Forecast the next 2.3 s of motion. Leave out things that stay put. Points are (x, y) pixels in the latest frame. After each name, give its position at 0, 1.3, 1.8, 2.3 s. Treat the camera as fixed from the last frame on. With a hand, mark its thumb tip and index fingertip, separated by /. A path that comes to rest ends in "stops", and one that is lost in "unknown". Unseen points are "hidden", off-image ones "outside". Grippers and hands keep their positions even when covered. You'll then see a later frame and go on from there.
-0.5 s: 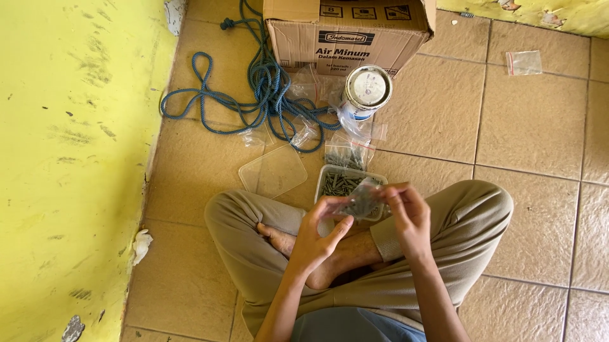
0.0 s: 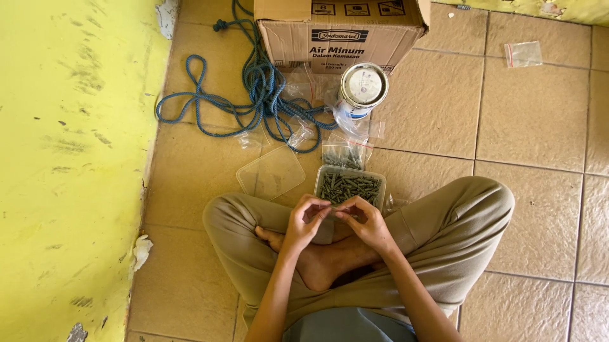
left hand: (329, 208)/(329, 202) (317, 201)/(314, 201) (322, 202)/(313, 191) (332, 210)/(324, 195)
right hand: (338, 216)/(338, 211) (340, 207)/(343, 191) (341, 207)/(346, 192) (337, 213)/(339, 208)

